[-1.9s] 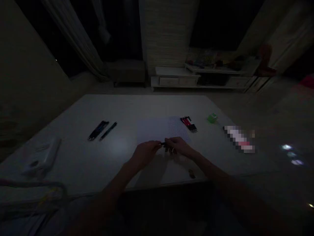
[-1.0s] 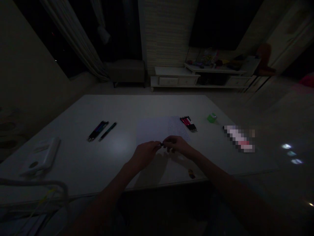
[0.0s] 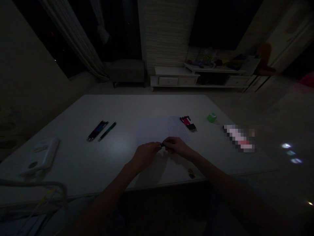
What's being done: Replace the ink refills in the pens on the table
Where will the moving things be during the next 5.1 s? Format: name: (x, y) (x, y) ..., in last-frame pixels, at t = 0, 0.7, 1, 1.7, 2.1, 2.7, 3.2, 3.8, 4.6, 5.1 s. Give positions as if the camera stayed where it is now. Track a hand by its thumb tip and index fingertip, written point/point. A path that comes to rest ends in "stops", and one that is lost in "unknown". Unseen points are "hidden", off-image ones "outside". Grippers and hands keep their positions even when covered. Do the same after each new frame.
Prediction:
left hand: (160, 149)/(161, 148) (159, 147)/(161, 147) (158, 145)/(159, 144) (156, 144)/(158, 141) (158, 145)/(160, 143) (158, 145)/(160, 143) (159, 145)/(161, 143) (158, 145)/(160, 143) (161, 147)/(162, 144) (164, 146)/(162, 152)
right hand: (163, 143)/(163, 145) (167, 143)/(164, 142) (167, 141)/(167, 146) (169, 140)/(167, 137) (166, 140)/(168, 141) (168, 137)/(169, 148) (168, 136)/(171, 148) (167, 137)/(170, 145) (163, 138)/(168, 149) (163, 140)/(168, 147)

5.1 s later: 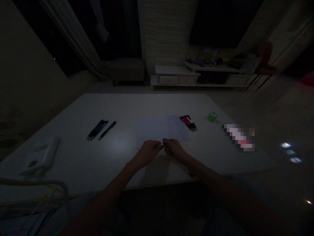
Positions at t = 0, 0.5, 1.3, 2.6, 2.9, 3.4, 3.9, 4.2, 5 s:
pen barrel with black clip: (161, 144) (164, 144) (163, 143) (166, 143) (165, 143) (166, 145) (158, 153) (161, 143) (159, 145)
black pen grip section: (168, 142) (172, 138) (170, 137) (171, 136) (172, 135) (172, 137) (172, 137) (167, 138) (164, 143)
left hand: (164, 145)/(162, 151) (162, 148)/(164, 147) (162, 146)/(164, 145) (166, 146)/(167, 153) (166, 145)/(168, 149) (166, 150)/(164, 151) (165, 144)/(169, 154) (162, 145)/(163, 150) (158, 147)/(160, 147)

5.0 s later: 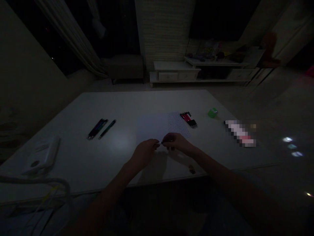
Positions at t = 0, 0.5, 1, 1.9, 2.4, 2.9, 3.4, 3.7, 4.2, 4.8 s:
pen barrel with black clip: (159, 143) (158, 145) (159, 146) (159, 144) (159, 144) (158, 143) (158, 138) (155, 138) (152, 138) (152, 140)
black pen grip section: (164, 141) (163, 143) (164, 144) (165, 140) (164, 143) (163, 141) (164, 138) (165, 136) (173, 134) (169, 140)
left hand: (158, 145)/(160, 144) (158, 146)/(160, 145) (159, 147)/(160, 147) (159, 146)/(160, 146) (158, 145)/(159, 145) (157, 145)/(159, 144) (157, 140)/(159, 138) (156, 139)/(159, 136) (152, 140)/(154, 140) (153, 142)/(154, 142)
right hand: (162, 142)/(163, 143) (162, 142)/(163, 145) (162, 143)/(164, 146) (164, 141)/(164, 142) (163, 141)/(164, 142) (164, 137)/(165, 145) (165, 134)/(166, 139) (167, 138)/(168, 135) (174, 136)/(174, 134) (171, 138)/(170, 137)

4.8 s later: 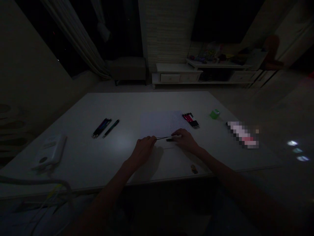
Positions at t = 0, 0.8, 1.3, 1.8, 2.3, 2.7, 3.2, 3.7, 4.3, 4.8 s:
pen barrel with black clip: (155, 140) (152, 142) (154, 144) (157, 146) (160, 148) (161, 149) (161, 149) (162, 147) (155, 143) (157, 144)
thin ink refill: (164, 138) (161, 141) (171, 146) (172, 145) (172, 145) (172, 145) (172, 145) (169, 145) (163, 141) (163, 142)
left hand: (155, 141)/(156, 142) (152, 144)/(154, 145) (157, 148)/(157, 151) (161, 150)/(168, 146) (160, 147)/(162, 142) (137, 145)/(138, 146) (157, 147)/(158, 145) (164, 148)/(164, 146) (159, 143)/(159, 142) (162, 145)/(162, 143)
right hand: (173, 138)/(172, 136) (175, 143)/(173, 142) (177, 146)/(177, 146) (180, 141)/(179, 140) (189, 135)/(187, 135) (201, 138)/(199, 137) (183, 144)/(183, 143) (174, 145)/(175, 144) (174, 142)/(174, 142) (174, 143)/(173, 143)

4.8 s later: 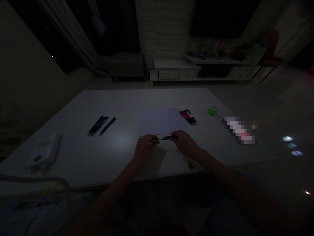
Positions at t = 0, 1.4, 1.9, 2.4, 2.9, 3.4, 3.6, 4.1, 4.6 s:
left hand: (159, 142)/(159, 141) (155, 141)/(157, 140) (157, 142)/(159, 142) (157, 142)/(158, 141) (157, 141)/(158, 141) (153, 141)/(154, 141) (154, 141)/(155, 141) (155, 141)/(156, 140) (160, 143)/(161, 139)
right hand: (171, 140)/(170, 140) (171, 137)/(170, 136) (170, 138)/(168, 137) (169, 138)/(166, 138) (168, 142)/(166, 135) (172, 137)/(171, 137) (171, 138)/(170, 137) (170, 136)/(169, 135) (166, 139)/(165, 138)

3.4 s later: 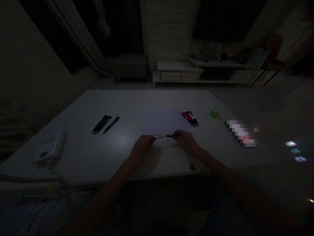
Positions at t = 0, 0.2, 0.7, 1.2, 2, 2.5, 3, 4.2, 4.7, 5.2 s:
pen barrel with black clip: (153, 140) (154, 140) (155, 138) (160, 141) (161, 138) (162, 137) (162, 137) (162, 139) (163, 140) (162, 135)
left hand: (155, 140)/(156, 140) (156, 141)/(157, 141) (157, 140)/(158, 139) (162, 142)/(163, 139) (161, 142)/(163, 138) (162, 140)/(163, 137) (162, 141)/(164, 138) (162, 143)/(164, 139) (163, 143)/(164, 140) (160, 140)/(161, 137)
right hand: (174, 137)/(173, 137) (173, 138)/(172, 137) (172, 136)/(171, 135) (168, 139)/(167, 138) (170, 136)/(172, 143) (171, 134)/(174, 144) (170, 133)/(173, 142) (168, 136)/(171, 143) (169, 135)/(173, 145) (175, 128)/(175, 133)

